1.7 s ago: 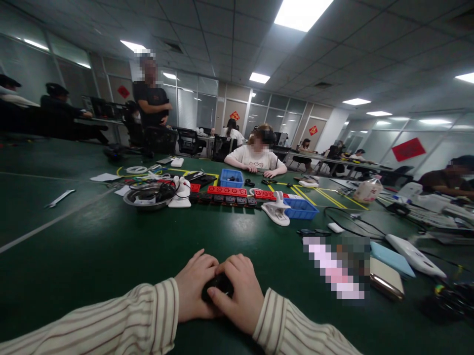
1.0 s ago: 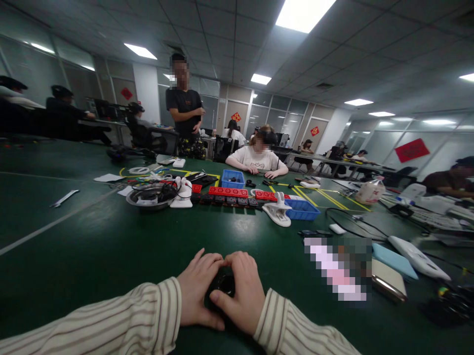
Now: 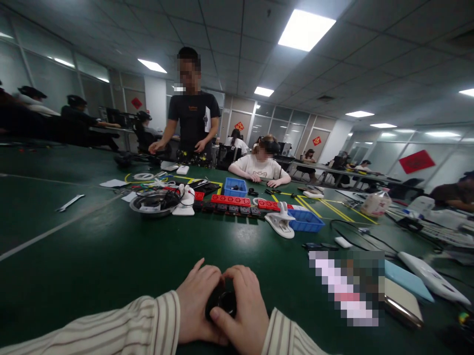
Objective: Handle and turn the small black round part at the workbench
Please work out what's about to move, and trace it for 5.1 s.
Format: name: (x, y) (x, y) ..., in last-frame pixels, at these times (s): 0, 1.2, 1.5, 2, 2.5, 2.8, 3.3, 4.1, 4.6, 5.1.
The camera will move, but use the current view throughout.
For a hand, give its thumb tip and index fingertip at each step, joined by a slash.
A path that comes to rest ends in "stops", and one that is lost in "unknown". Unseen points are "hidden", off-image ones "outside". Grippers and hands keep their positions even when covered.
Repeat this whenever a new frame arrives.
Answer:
small black round part: (222, 304) (222, 302) (214, 316) (226, 303) (226, 308) (228, 305) (227, 313) (220, 317) (226, 310) (221, 323)
left hand: (225, 340)/(224, 292) (219, 325)/(225, 296) (216, 332)/(231, 294) (223, 326)/(227, 298) (223, 333)/(232, 280) (225, 334)/(229, 298) (223, 341)/(234, 285) (224, 341)/(234, 303) (230, 348)/(231, 301) (221, 343)/(237, 301)
right hand: (209, 307)/(221, 286) (214, 304)/(222, 294) (227, 320)/(211, 312) (216, 317)/(228, 291) (227, 320)/(220, 285) (219, 310)/(227, 294) (228, 323)/(220, 299) (228, 338)/(216, 331) (212, 316)/(225, 298) (226, 336)/(212, 328)

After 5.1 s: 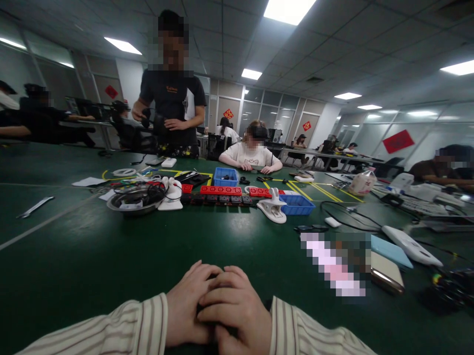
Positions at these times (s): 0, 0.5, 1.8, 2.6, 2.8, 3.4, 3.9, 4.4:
small black round part: (211, 317) (215, 303) (210, 314) (211, 314) (214, 319) (216, 308) (216, 314) (215, 309)
left hand: (213, 335)/(229, 291) (217, 329)/(223, 294) (211, 332)/(223, 304) (209, 334)/(223, 305) (215, 342)/(230, 289) (212, 326)/(221, 298) (217, 346)/(228, 285) (207, 328)/(223, 300)
right hand: (214, 332)/(199, 325) (199, 316)/(218, 293) (218, 332)/(203, 326) (216, 327)/(204, 318) (211, 338)/(199, 316) (208, 317)/(208, 299) (210, 337)/(202, 298) (209, 317)/(209, 298)

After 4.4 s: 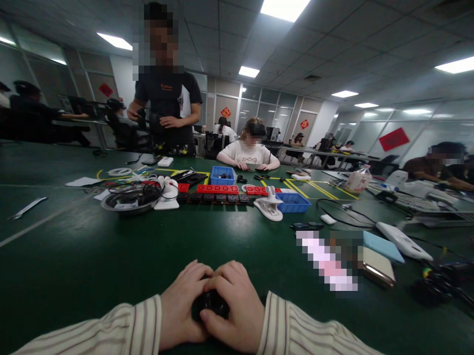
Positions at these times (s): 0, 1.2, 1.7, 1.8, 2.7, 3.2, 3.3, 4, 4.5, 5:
small black round part: (210, 306) (206, 317) (209, 309) (209, 311) (211, 307) (205, 318) (208, 320) (205, 320) (211, 311) (205, 316)
left hand: (202, 325)/(219, 298) (205, 342)/(222, 305) (217, 354)/(216, 290) (215, 347)/(215, 300) (221, 348)/(214, 291) (203, 339)/(219, 310) (208, 343)/(224, 300) (204, 340)/(218, 310) (216, 351)/(218, 294) (214, 348)/(223, 296)
right hand: (203, 314)/(204, 296) (210, 330)/(195, 327) (200, 331)/(211, 295) (195, 327)/(207, 300) (203, 329)/(214, 292) (209, 336)/(197, 322) (207, 340)/(195, 314) (213, 339)/(197, 335) (198, 335)/(208, 298) (210, 346)/(192, 336)

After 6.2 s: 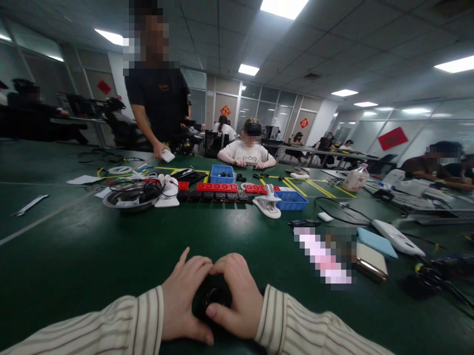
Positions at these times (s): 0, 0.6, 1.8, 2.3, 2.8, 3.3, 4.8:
small black round part: (212, 298) (204, 304) (210, 312) (210, 301) (209, 307) (209, 303) (212, 310)
left hand: (214, 329)/(217, 274) (206, 325)/(219, 293) (211, 334)/(223, 283) (215, 333)/(218, 290) (213, 334)/(225, 276) (208, 330)/(216, 298) (213, 349)/(221, 285)
right hand: (208, 317)/(208, 281) (213, 328)/(196, 323) (212, 331)/(195, 310) (194, 324)/(205, 291) (206, 323)/(198, 297) (199, 317)/(204, 297) (202, 325)/(211, 287)

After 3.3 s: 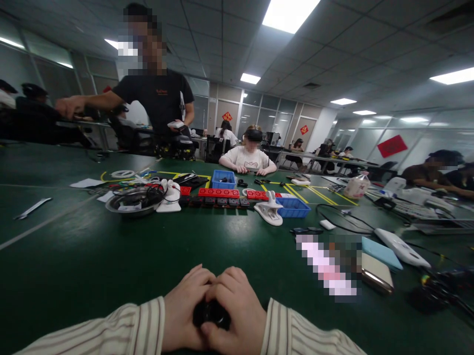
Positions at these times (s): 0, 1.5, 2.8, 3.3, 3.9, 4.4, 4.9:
small black round part: (211, 315) (214, 322) (210, 318) (212, 316) (203, 321) (210, 315) (210, 321)
left hand: (209, 344)/(217, 309) outside/(222, 295) (204, 346)/(218, 310) (214, 352)/(222, 290) outside/(222, 310) (209, 352)/(219, 302) (210, 350)/(227, 293)
right hand: (202, 329)/(206, 309) (206, 339)/(214, 298) (205, 331)/(204, 314) (204, 349)/(208, 297) (211, 343)/(202, 347) (199, 324)/(211, 307) (204, 354)/(198, 303)

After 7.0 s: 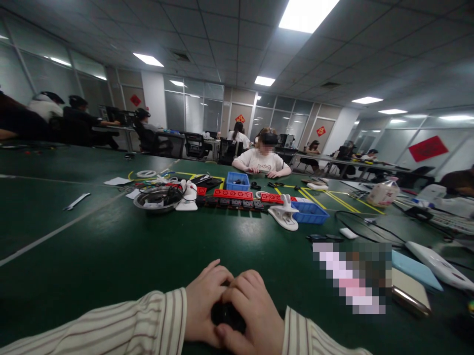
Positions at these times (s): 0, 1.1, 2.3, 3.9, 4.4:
left hand: (228, 346)/(238, 306) (228, 347)/(235, 311) (223, 352)/(240, 310) outside/(236, 319) outside/(244, 283)
right hand: (219, 327)/(223, 310) (230, 331)/(220, 324) (230, 348)/(219, 330) (228, 337)/(219, 331) unknown

